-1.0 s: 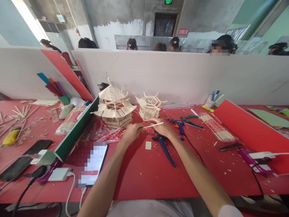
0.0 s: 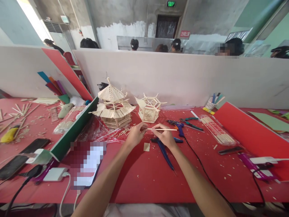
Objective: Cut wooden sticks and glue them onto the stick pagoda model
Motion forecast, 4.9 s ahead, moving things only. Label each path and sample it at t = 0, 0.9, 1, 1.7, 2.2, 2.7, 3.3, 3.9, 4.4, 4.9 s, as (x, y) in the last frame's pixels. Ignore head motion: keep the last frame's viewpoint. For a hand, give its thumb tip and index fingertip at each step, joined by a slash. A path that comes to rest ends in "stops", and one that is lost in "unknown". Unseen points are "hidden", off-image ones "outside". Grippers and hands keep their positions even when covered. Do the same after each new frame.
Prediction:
left hand: (147, 130)/(149, 128) (147, 131)/(146, 127) (148, 132)/(146, 128) (149, 130)/(145, 126) (147, 130)/(144, 126) (148, 132)/(145, 128) (148, 132)/(145, 129) (146, 129)/(144, 127) (140, 129)/(144, 128) (149, 133)/(150, 134)

